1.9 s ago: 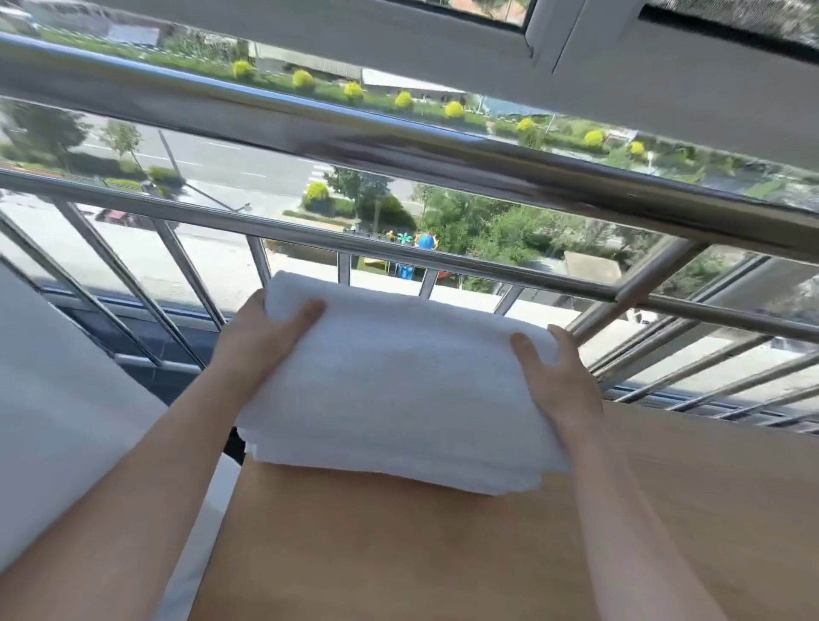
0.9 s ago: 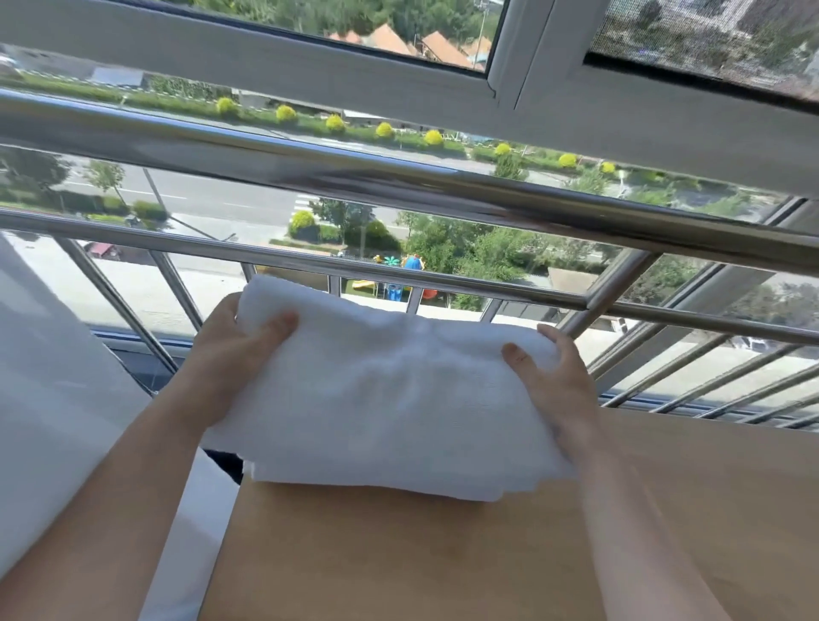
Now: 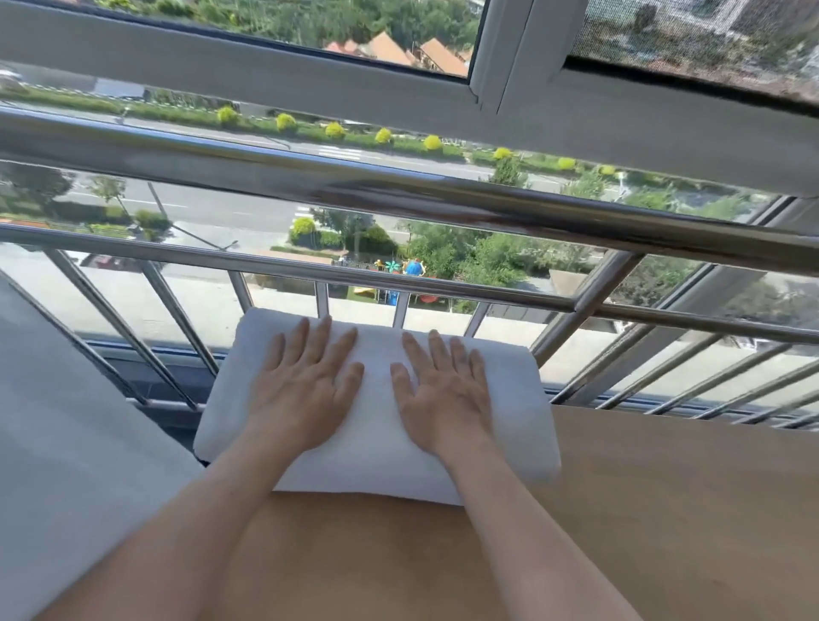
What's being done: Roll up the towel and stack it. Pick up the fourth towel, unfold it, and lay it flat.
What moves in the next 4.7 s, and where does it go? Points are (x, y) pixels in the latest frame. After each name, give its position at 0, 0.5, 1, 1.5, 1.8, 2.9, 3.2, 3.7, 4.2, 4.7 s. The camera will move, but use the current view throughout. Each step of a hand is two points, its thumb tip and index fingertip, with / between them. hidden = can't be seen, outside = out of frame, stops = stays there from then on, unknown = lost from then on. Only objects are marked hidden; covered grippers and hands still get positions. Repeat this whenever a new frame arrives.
left hand: (352, 363)/(348, 320) (337, 363)/(328, 319) (533, 480)/(508, 418) outside outside outside outside outside outside outside
right hand: (398, 366)/(409, 328) (487, 381)/(498, 351) (594, 498)/(594, 442) outside outside outside outside outside outside outside

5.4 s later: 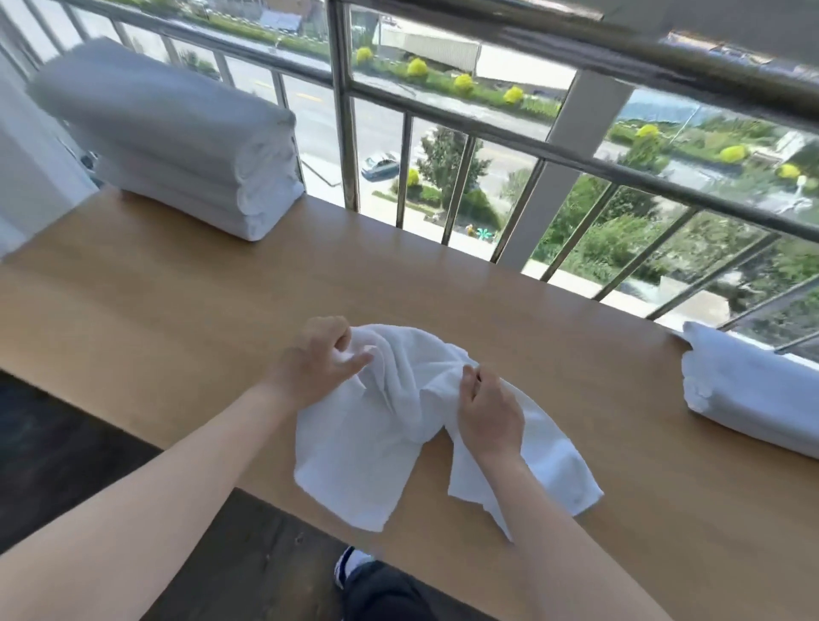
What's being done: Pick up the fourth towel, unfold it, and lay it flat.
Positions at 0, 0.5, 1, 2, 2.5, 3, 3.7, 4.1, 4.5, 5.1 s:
white embossed hand towel: (422, 391) (414, 360) (404, 362) (370, 374) (373, 368) (392, 346) (373, 348) (396, 368) (416, 374) (440, 393)
left hand: (368, 353)/(334, 351) (345, 349)/(346, 324) (327, 314)/(328, 309) (290, 368)/(308, 344) (336, 402)/(353, 368) (364, 421)/(375, 350) (405, 422)/(420, 388) (444, 416)/(430, 424) (448, 402)/(442, 392) (498, 451)/(428, 427)
right hand: (474, 371)/(476, 395) (460, 335)/(475, 351) (371, 359)/(384, 352) (312, 367)/(347, 343) (360, 389)/(391, 355) (456, 409)/(472, 351) (473, 395)/(476, 389) (510, 400)/(505, 382) (545, 385)/(525, 365) (554, 356)/(561, 372)

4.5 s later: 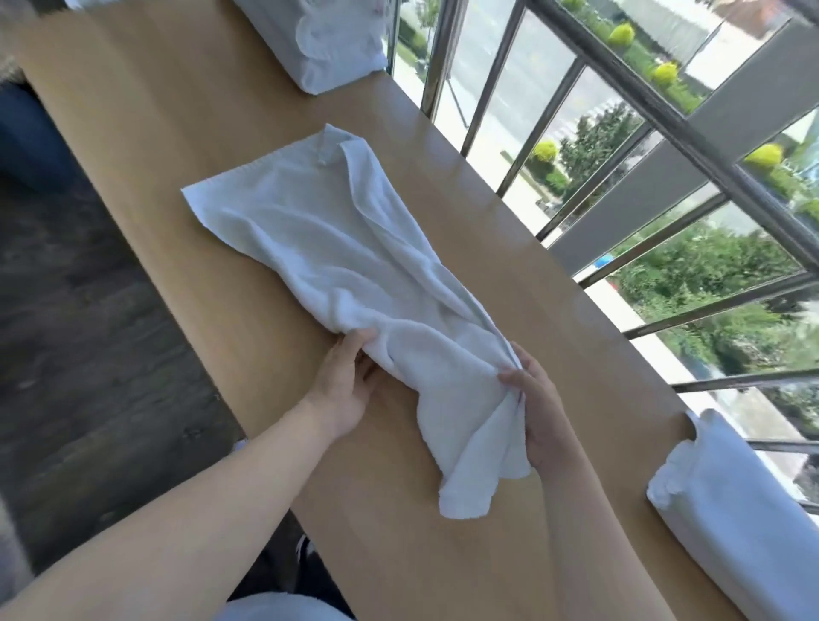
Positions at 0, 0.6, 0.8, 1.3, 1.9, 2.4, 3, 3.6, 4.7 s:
white embossed hand towel: (377, 294) (393, 327) (397, 332) (408, 354) (419, 355) (419, 350) (413, 337) (407, 326) (400, 312)
left hand: (380, 331)/(387, 323) (403, 407)/(349, 345) (389, 417)/(373, 384) (417, 481)/(417, 467) (435, 506)/(433, 482) (433, 512)/(431, 490) (456, 470)/(477, 430) (460, 467)/(484, 418) (467, 398)/(499, 371)
right hand: (494, 374)/(493, 347) (530, 357)/(528, 377) (544, 369)/(547, 391) (586, 381)/(585, 394) (537, 417)/(549, 395) (522, 424)/(557, 394) (509, 448)/(547, 424) (530, 514)/(567, 493) (484, 411)/(515, 397)

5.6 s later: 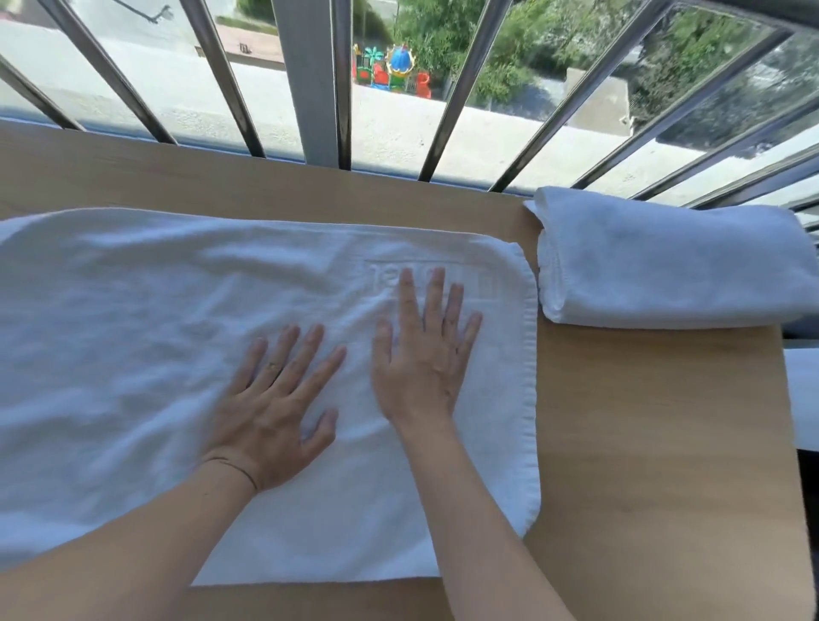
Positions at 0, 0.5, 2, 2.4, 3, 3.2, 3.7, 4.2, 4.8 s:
white embossed hand towel: (224, 391) (219, 398) (222, 398) (212, 391) (224, 391) (213, 392) (157, 403) (176, 400) (170, 386)
left hand: (326, 402)/(332, 341) (329, 407)/(334, 344) (327, 413)/(334, 344) (327, 408)/(330, 345) (327, 404)/(333, 341) (330, 403)/(333, 340) (258, 398)/(274, 344) (75, 416)/(105, 350) (4, 307)/(8, 247)
right hand: (388, 320)/(414, 274) (410, 449)/(451, 411) (484, 446)/(528, 416) (437, 316)/(441, 270) (440, 261)/(464, 222) (417, 305)/(440, 259) (355, 426)/(393, 374) (132, 378)/(171, 327) (125, 377)/(177, 327)

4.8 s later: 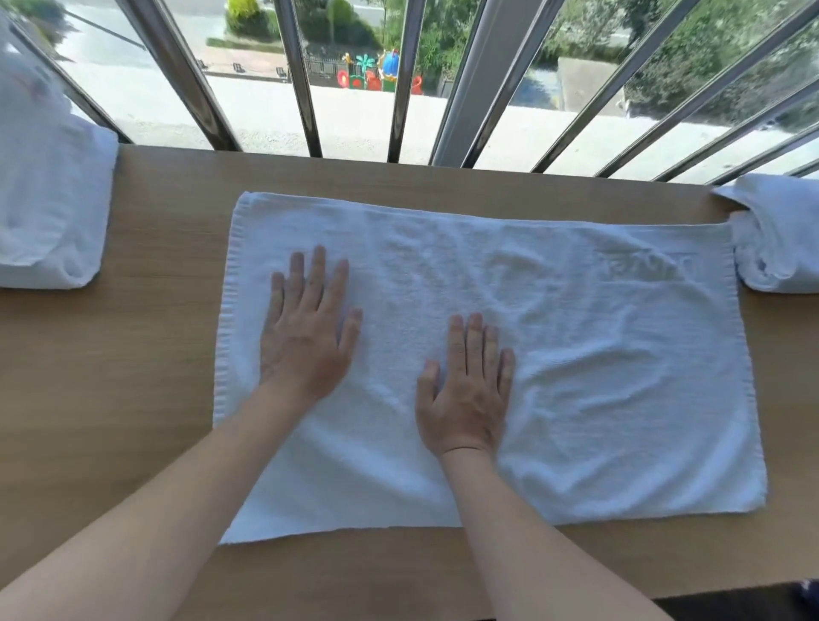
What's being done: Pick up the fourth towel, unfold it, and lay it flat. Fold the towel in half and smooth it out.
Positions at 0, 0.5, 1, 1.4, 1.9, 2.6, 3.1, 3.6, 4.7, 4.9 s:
white embossed hand towel: (486, 365) (490, 367) (477, 371) (479, 377) (485, 381) (522, 372) (530, 376) (574, 378) (548, 401) (536, 419)
left hand: (352, 310)/(336, 261) (342, 396)/(329, 342) (470, 422)/(458, 367) (490, 428)/(472, 366) (602, 430)/(590, 373) (618, 372)/(598, 324) (619, 371)/(603, 321) (731, 303)/(728, 277) (657, 288)/(640, 280) (609, 273)/(606, 269)
right hand: (436, 362)/(465, 319) (438, 360)/(464, 318) (509, 389)/(522, 345) (615, 413)/(637, 373) (690, 403)/(714, 368) (638, 307)/(643, 264) (683, 362)/(697, 324) (784, 481)/(768, 476) (690, 449)/(686, 443) (635, 455)/(628, 450)

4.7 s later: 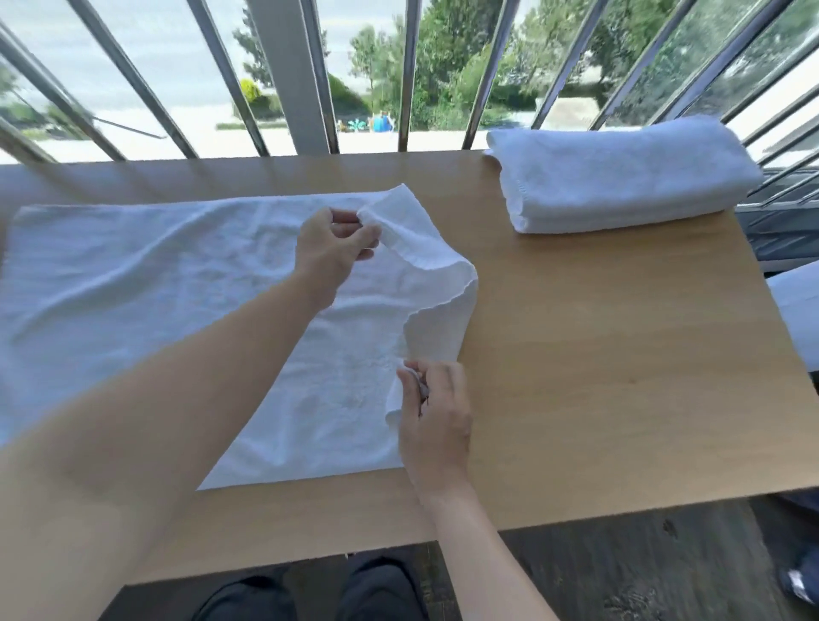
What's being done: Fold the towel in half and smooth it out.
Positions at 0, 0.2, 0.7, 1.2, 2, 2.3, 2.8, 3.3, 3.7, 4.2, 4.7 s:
white embossed hand towel: (243, 333) (220, 347) (30, 340) (64, 345) (66, 338) (85, 340) (86, 336) (76, 340) (99, 326) (107, 324) (111, 321)
left hand: (376, 228)/(360, 223) (296, 212)/(290, 208) outside outside outside outside (10, 347)/outside (5, 364)/(27, 320) (43, 356)/(69, 304) (130, 361)/(131, 313) (130, 360)/(130, 312)
right hand: (410, 374)/(410, 369) (330, 377)/(327, 374) outside outside outside (67, 405)/(66, 378) (61, 384)/(75, 340) (114, 381)/(121, 346) (156, 361)/(167, 315) (195, 349)/(239, 303) (162, 332)/(172, 279)

